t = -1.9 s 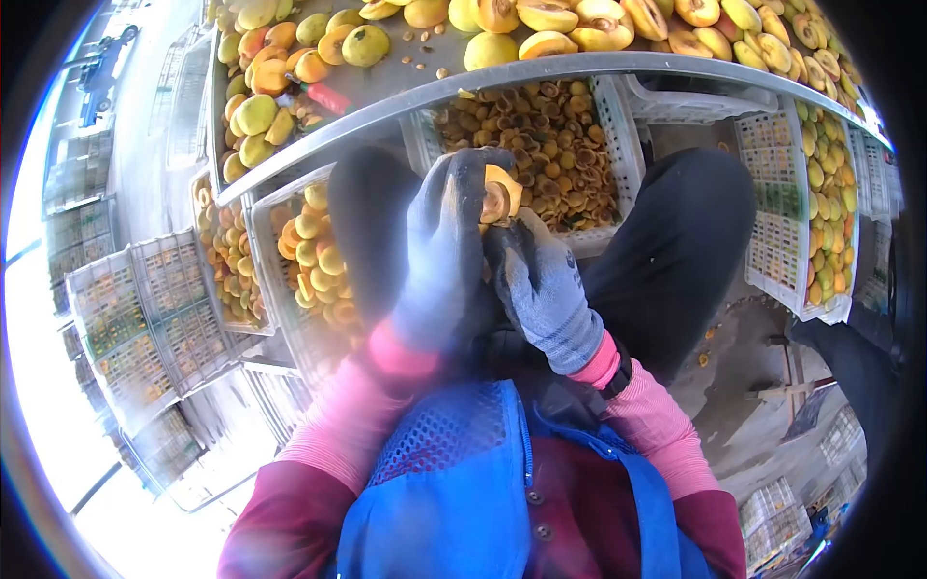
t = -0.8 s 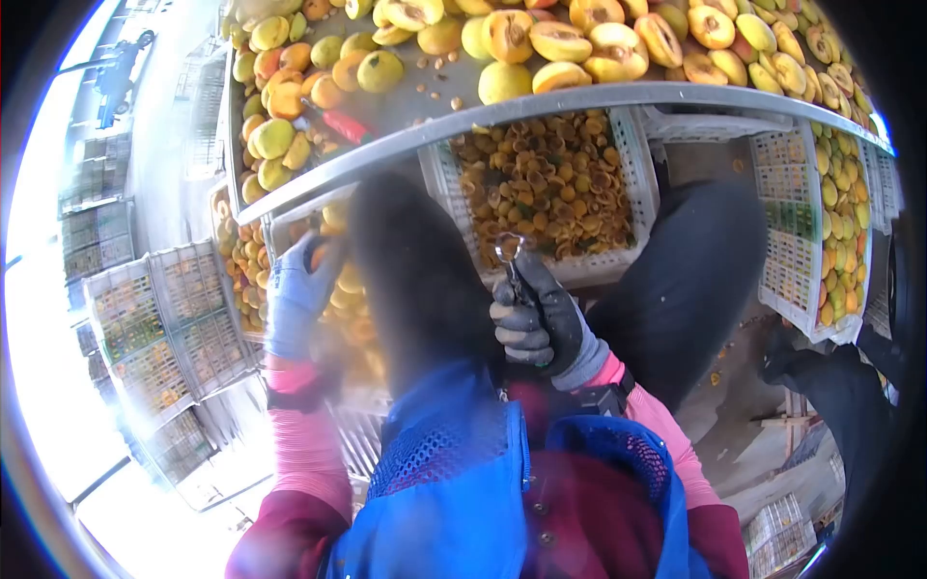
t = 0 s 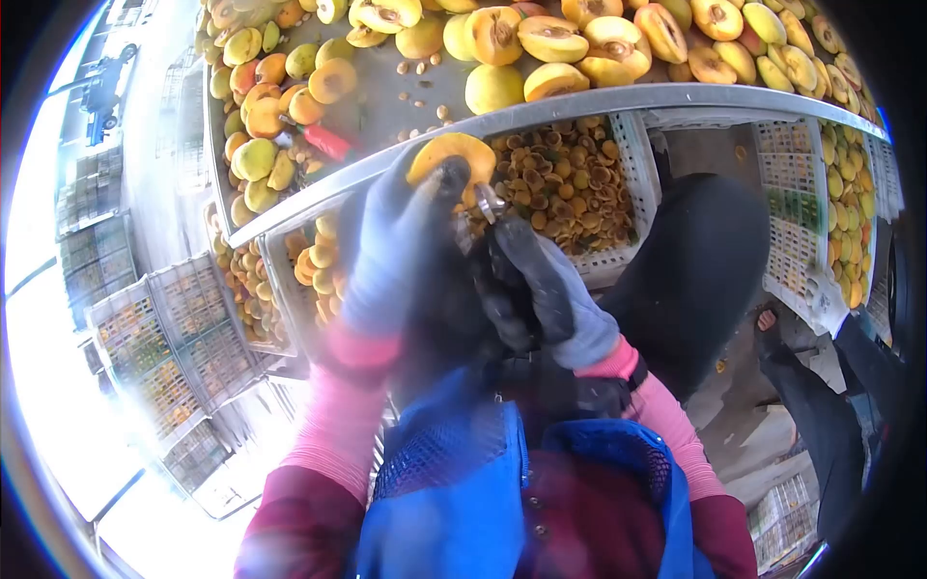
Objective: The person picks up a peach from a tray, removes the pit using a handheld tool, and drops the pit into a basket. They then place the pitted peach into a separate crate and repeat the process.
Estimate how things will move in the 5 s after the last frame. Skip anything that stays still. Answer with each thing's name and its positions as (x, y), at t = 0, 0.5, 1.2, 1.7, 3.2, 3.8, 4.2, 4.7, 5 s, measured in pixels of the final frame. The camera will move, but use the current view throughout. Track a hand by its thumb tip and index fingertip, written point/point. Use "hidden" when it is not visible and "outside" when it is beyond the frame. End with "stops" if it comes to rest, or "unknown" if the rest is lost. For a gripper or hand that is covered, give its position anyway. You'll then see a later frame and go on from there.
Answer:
metal loop pitting tool: (491, 214) (504, 280) (529, 309) (506, 282) (517, 294) (515, 333) (495, 277) (550, 197) (542, 198)
peach half: (450, 164) (488, 227) (520, 247) hidden hidden hidden hidden hidden hidden
peach half: hidden hidden hidden hidden (496, 252) (504, 276) hidden hidden hidden
peach half: (333, 80) (333, 80) (333, 80) (333, 80) (333, 80) (333, 80) (333, 80) (428, 135) (491, 223)
left hand: (445, 163)/(458, 157) (464, 235)/(460, 209) (505, 238)/(508, 228) (322, 295)/(308, 294) (470, 244)/(483, 222) (488, 257)/(510, 251) (289, 269)/(286, 258) (429, 130)/(421, 104) (456, 204)/(473, 189)
right hand: (516, 242)/(484, 259) (504, 297)/(511, 261) (546, 276)/(534, 342) (523, 266)/(509, 317) (509, 311)/(513, 270) (529, 299)/(524, 365) (512, 264)/(503, 316) (550, 219)/(521, 237) (511, 242)/(524, 199)

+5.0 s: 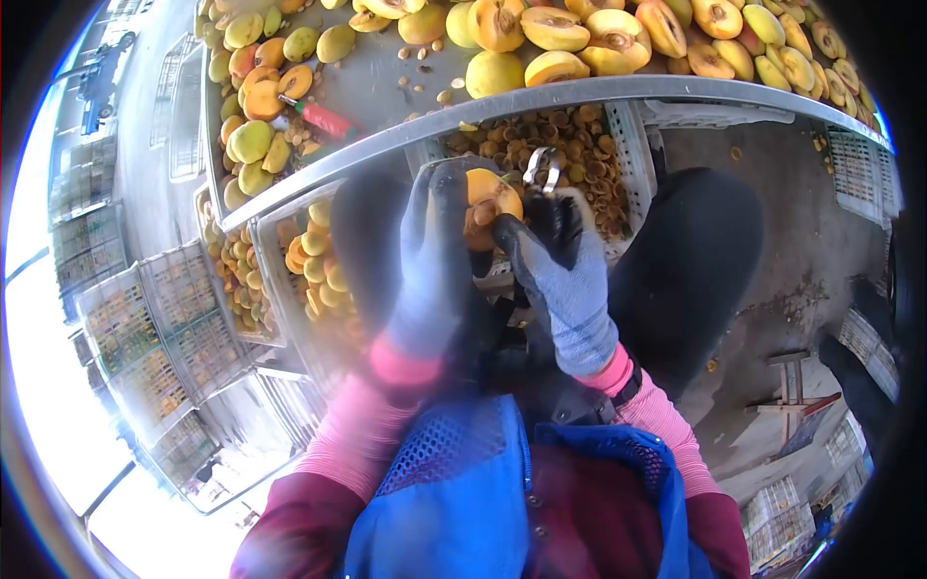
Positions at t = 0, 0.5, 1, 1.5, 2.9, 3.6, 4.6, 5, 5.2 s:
metal loop pitting tool: (542, 181) (570, 222) (517, 283) (516, 303) hidden hidden (507, 297) (541, 246) (573, 213)
peach half: (488, 207) (513, 236) (508, 249) (524, 267) hidden hidden hidden hidden hidden
peach half: (494, 74) (494, 74) (494, 74) (494, 74) (462, 60) (393, 108) (498, 263) (494, 260) (496, 279)
left hand: (455, 181)/(472, 169) (485, 228)/(513, 203) (467, 223)/(510, 220) (510, 242)/(528, 247) (458, 88)/(429, 57) (403, 132)/(387, 82) (495, 266)/(482, 214) (502, 260)/(489, 210) (475, 256)/(492, 219)
right hand: (509, 223)/(523, 181) (532, 261)/(544, 236) (513, 303)/(525, 283) (540, 313)/(508, 361) (419, 531)/(407, 479) outside/(473, 578) (501, 318)/(512, 296) (517, 300)/(519, 259) (533, 277)/(549, 238)

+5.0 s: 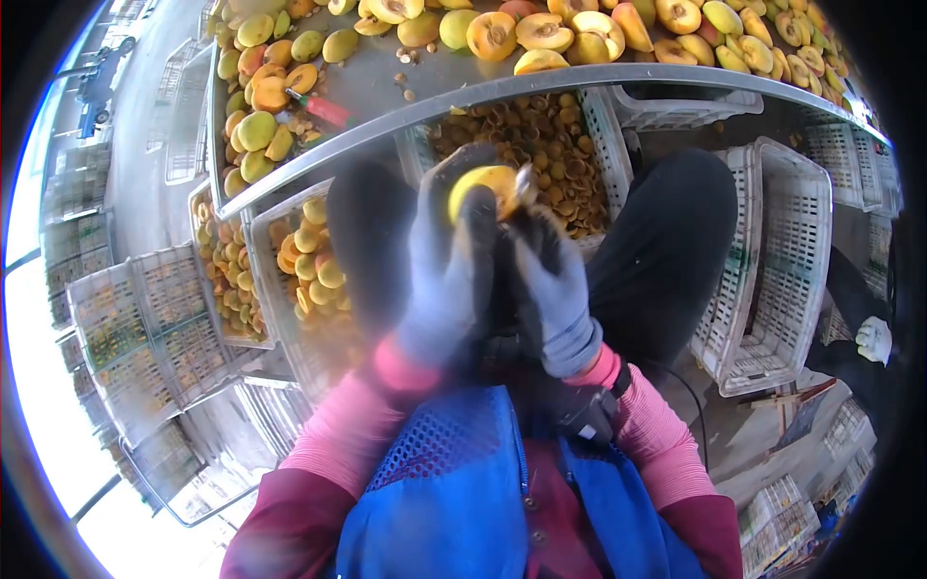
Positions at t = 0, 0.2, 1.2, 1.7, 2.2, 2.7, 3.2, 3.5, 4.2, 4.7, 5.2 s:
metal loop pitting tool: (524, 195) (549, 154) (499, 245) (504, 253) (516, 236) (513, 206) (514, 186) (490, 216) (503, 242) stops
peach half: (484, 194) (486, 207) (499, 212) (501, 216) (411, 229) hidden hidden hidden hidden hidden hidden
peach half: (491, 36) (491, 36) (491, 36) (491, 36) (491, 36) (491, 36) (499, 144) (487, 189) (499, 209) (503, 208) (496, 200)
left hand: (490, 197)/(478, 160) (467, 190)/(481, 164) (480, 199)/(480, 171) (513, 206)/(522, 187) (376, 219)/(405, 197) (440, 76)/(412, 62) (510, 139)/(490, 100) (496, 187)/(468, 141) (482, 192)/(491, 179) (494, 200)/(496, 192) (481, 188)/(482, 173)
right hand: (505, 243)/(505, 210) (519, 211)/(531, 180) (500, 267)/(497, 241) (532, 250)/(506, 298) (528, 223)/(509, 250) (530, 205)/(511, 242) (537, 210)/(525, 178) (515, 251)/(509, 213) (506, 261)/(497, 235) (510, 249)/(490, 252) (497, 255)/(501, 234)

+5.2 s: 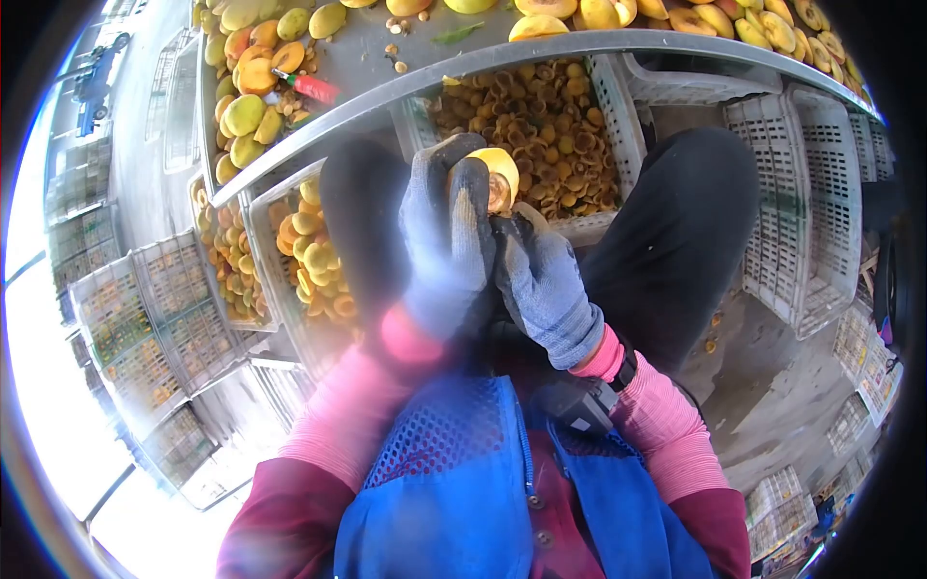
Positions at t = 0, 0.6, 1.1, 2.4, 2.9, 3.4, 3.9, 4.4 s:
metal loop pitting tool: (500, 220) (496, 216) (508, 265) (523, 163) (597, 112) (504, 183) (485, 227) (491, 216)
peach half: (492, 179) (495, 191) (513, 214) hidden hidden hidden hidden hidden
peach half: hidden hidden hidden outside (537, 104) (447, 187) (470, 195) (471, 187)
left hand: (472, 167)/(475, 150) (495, 190)/(503, 167) (490, 189)/(524, 186) (571, 12)/outside (478, 145)/(533, 70) (419, 169)/(445, 151) (457, 176)/(460, 165) (460, 176)/(459, 160)
right hand: (494, 241)/(500, 217) (505, 232)/(488, 232) (522, 232)/(497, 289) (534, 171)/(516, 213) (581, 133)/(547, 152) (490, 226)/(499, 203) (475, 259)/(486, 216) (487, 257)/(494, 202)

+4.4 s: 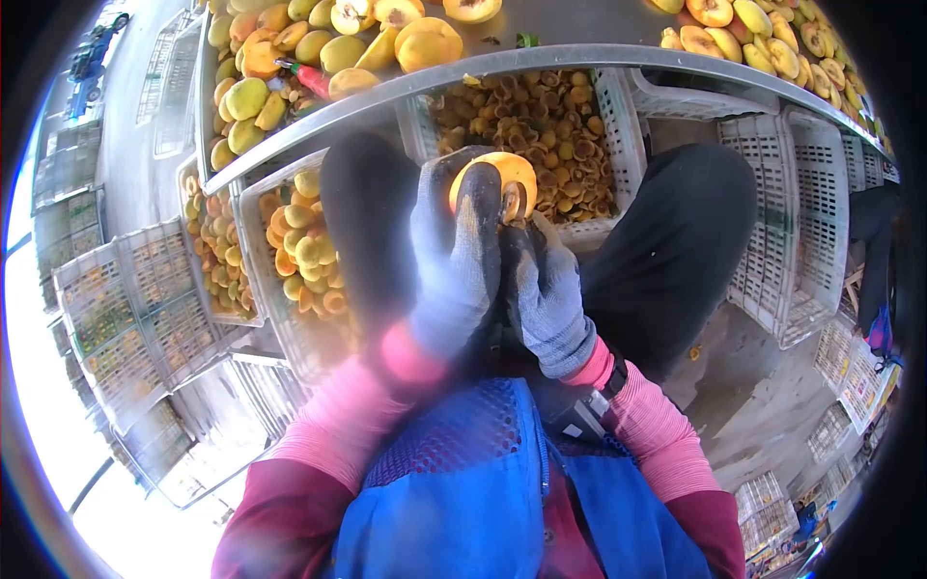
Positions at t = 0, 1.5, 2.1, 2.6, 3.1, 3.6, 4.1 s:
metal loop pitting tool: (513, 217) (517, 234) (539, 182) (538, 140) (554, 165) (567, 150) (546, 156)
peach half: (498, 187) (304, 243) hidden hidden hidden hidden hidden
peach half: (429, 45) (429, 45) (451, 31) (463, 120) hidden hidden hidden
peach half: hidden hidden hidden (464, 30) (464, 30) (489, 29) (519, 123)
left hand: (490, 175)/(486, 159) (279, 230)/(283, 213) (464, 43)/(433, 6) (486, 128)/(488, 61) (301, 241)/(294, 227) (485, 38)/(489, 1) (496, 136)/(500, 84)
right hand: (509, 257)/(514, 204) (536, 221)/(513, 263) (550, 188)/(525, 227) (544, 165)/(503, 182) (549, 192)/(530, 198) (574, 166)/(545, 189) (552, 203)/(547, 170)

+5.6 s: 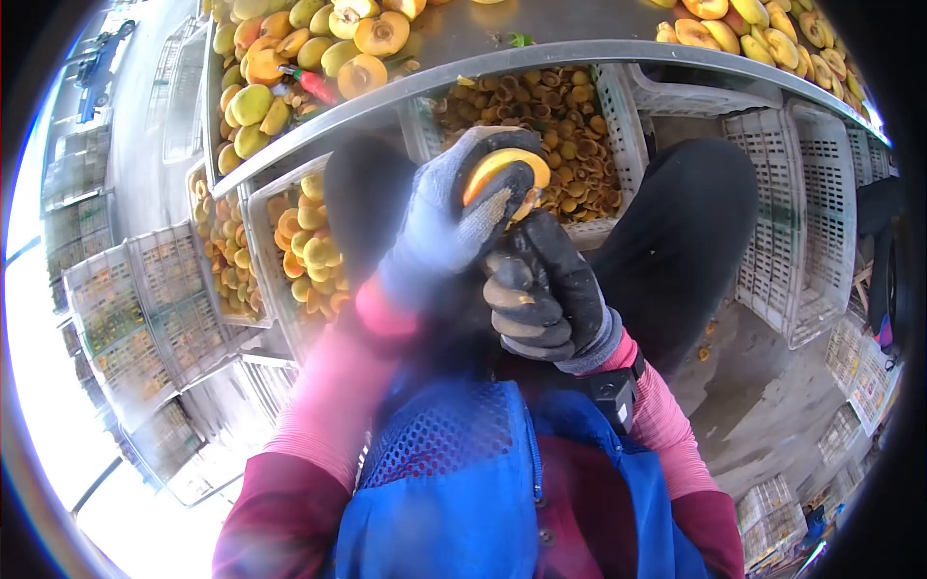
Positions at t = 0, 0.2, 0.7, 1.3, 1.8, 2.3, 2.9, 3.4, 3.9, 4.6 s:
metal loop pitting tool: (517, 234) (520, 246) (491, 232) (512, 184) (548, 143) (528, 203) (519, 200) (511, 217) (515, 223) (503, 248)
peach half: (507, 179) (518, 201) (332, 231) hidden hidden hidden hidden hidden hidden hidden
peach half: outside outside outside outside (523, 102) (517, 170) (513, 181) (509, 189) (495, 189) (495, 201)
left hand: (522, 177)/(526, 142) (509, 171)/(538, 166) (302, 211)/(324, 188) outside (531, 101)/(523, 73) (500, 147)/(512, 125) (495, 146)/(520, 146) (496, 162)/(510, 168) (505, 179)/(502, 161) (508, 191)/(506, 182)
right hand: (541, 212)/(529, 274) (539, 219)/(517, 280) (519, 217)/(501, 272) (526, 182)/(504, 225) (558, 180)/(536, 170) (522, 229)/(535, 208) (524, 241)/(511, 213) (520, 249)/(496, 238) (504, 258)/(487, 274) (525, 228)/(502, 283)

